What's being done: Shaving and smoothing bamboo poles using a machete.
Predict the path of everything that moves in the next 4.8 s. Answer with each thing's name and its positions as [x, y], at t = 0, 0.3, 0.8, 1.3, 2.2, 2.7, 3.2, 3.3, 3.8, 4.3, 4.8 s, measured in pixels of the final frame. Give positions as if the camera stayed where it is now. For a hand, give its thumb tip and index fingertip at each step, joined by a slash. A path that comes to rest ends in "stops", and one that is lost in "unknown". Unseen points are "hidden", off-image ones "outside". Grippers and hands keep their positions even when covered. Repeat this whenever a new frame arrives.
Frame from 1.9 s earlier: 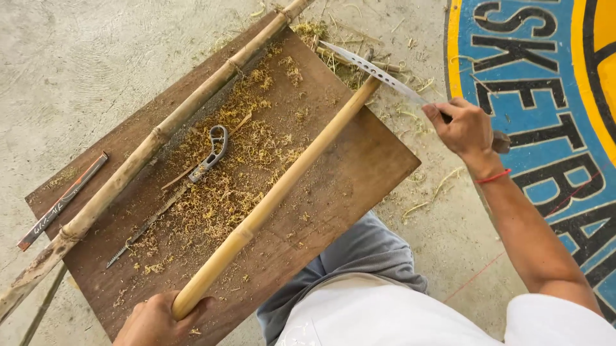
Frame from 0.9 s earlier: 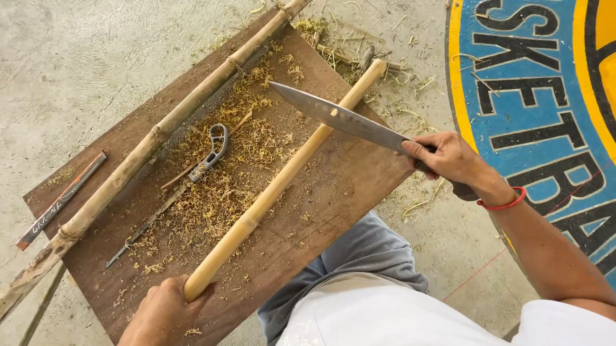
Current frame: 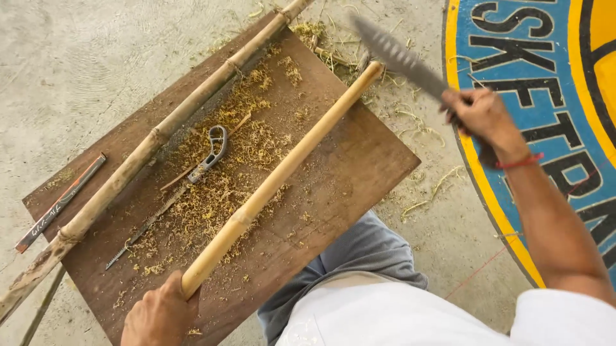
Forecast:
machete with perforated blade: [428, 82] [409, 95] [419, 96] [389, 110] [382, 125] [388, 112] [434, 84] [412, 89] [445, 78] [423, 97] [372, 150]
smooth shaved yellow bamboo pole: [241, 220] [243, 221] [240, 227] [239, 215] [231, 205] [234, 207] [235, 210] [231, 202] [234, 202] [241, 202] [248, 208]
left hand: [197, 291]/[182, 292] [199, 292]/[182, 294] [195, 297]/[179, 288] [201, 278]/[194, 279] [205, 273]/[185, 261] [201, 265]/[189, 270] [199, 270]/[181, 268] [199, 270]/[181, 267] [203, 267]/[182, 255] [212, 259]/[200, 230] [223, 259]/[212, 236]
right hand: [444, 96]/[441, 113] [428, 113]/[428, 127] [438, 110]/[436, 124] [415, 125]/[412, 138] [410, 138]/[410, 151] [416, 127]/[418, 143] [445, 93]/[447, 112] [432, 102]/[428, 120] [453, 90]/[454, 110] [446, 117]/[443, 130] [409, 163]/[409, 168]

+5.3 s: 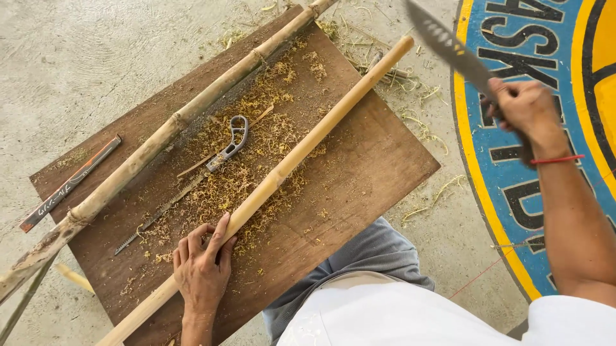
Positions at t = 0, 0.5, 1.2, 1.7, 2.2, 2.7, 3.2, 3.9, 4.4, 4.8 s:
machete with perforated blade: [472, 69] [407, 125] [425, 98] [432, 77] [427, 89] [463, 84] [454, 97] [355, 164] [425, 104] [357, 162]
smooth shaved yellow bamboo pole: [262, 192] [263, 192] [264, 192] [266, 191] [267, 192] [265, 191] [241, 187] [253, 173] [242, 190] [237, 182]
left hand: [234, 241]/[225, 218] [231, 242]/[226, 220] [232, 240]/[224, 221] [230, 242]/[222, 223] [231, 242]/[223, 222] [235, 242]/[223, 219] [204, 247]/[186, 228] [245, 200]/[230, 182] [248, 203]/[236, 182] [237, 196]/[238, 174]
right hand: [488, 87]/[482, 107] [436, 138]/[440, 155] [433, 107]/[448, 107] [435, 89]/[450, 92] [435, 94]/[451, 92] [463, 89]/[476, 107] [466, 116]/[466, 128] [368, 181]/[380, 156] [426, 120]/[442, 119] [374, 183]/[384, 160]

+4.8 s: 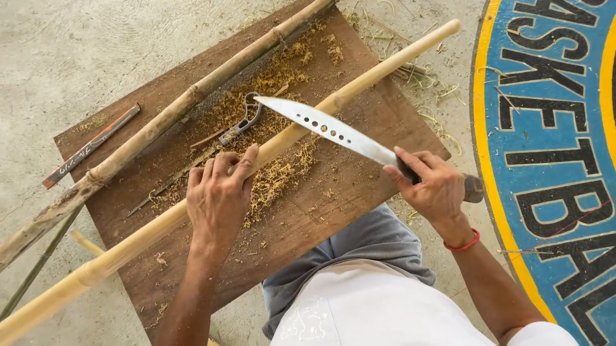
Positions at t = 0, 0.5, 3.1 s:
machete with perforated blade: [371, 149] [492, 92] [475, 90]
smooth shaved yellow bamboo pole: [250, 161] [245, 143] [136, 301]
left hand: [250, 173]/[254, 151] [253, 152]/[239, 130] unknown
right hand: [386, 171]/[398, 149] [497, 122]/[491, 135] [483, 121]/[474, 133]

